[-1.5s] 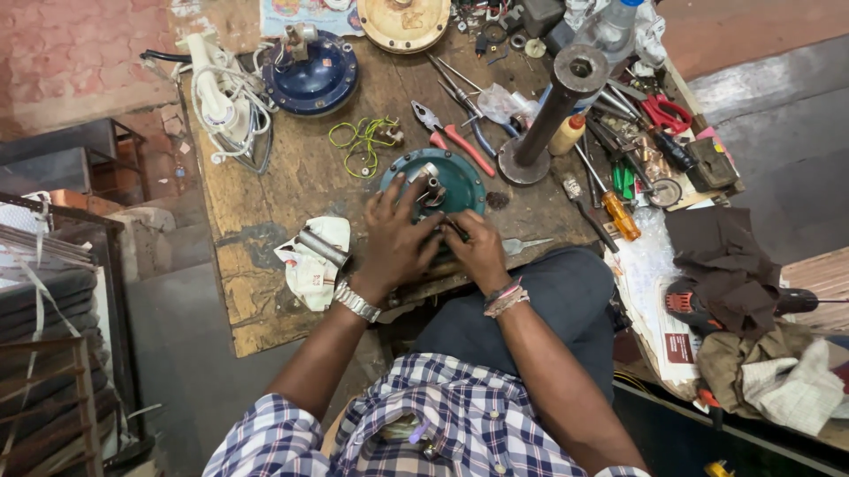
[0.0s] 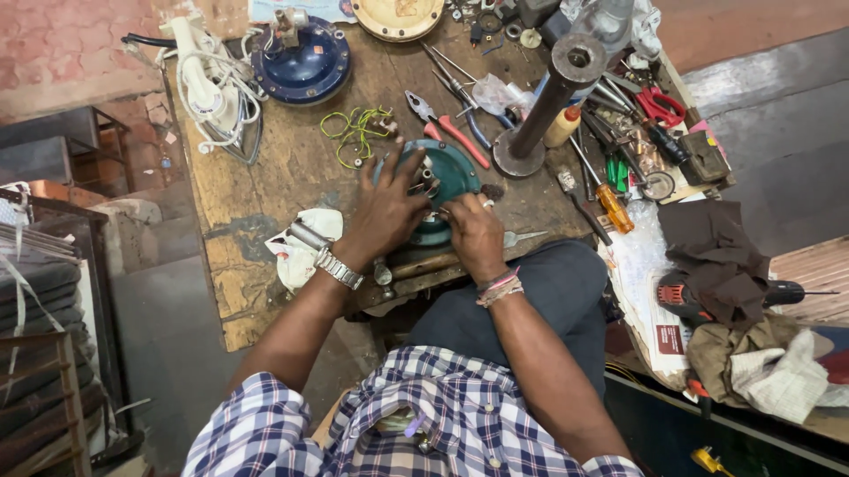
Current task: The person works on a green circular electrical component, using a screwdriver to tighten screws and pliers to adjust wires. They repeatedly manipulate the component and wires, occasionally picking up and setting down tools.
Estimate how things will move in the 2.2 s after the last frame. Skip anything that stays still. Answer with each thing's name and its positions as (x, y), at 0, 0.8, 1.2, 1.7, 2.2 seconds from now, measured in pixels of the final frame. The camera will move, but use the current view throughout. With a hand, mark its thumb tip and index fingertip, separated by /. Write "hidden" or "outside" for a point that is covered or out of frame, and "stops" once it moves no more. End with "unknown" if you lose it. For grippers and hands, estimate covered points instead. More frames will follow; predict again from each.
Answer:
small green-handled screwdriver: (443, 212) (501, 210) (496, 209) (491, 210) (471, 203)
right hand: (450, 216)/(444, 205) (483, 210)/(491, 186) (481, 213)/(482, 190) (475, 218)/(478, 189) (468, 215)/(476, 194)

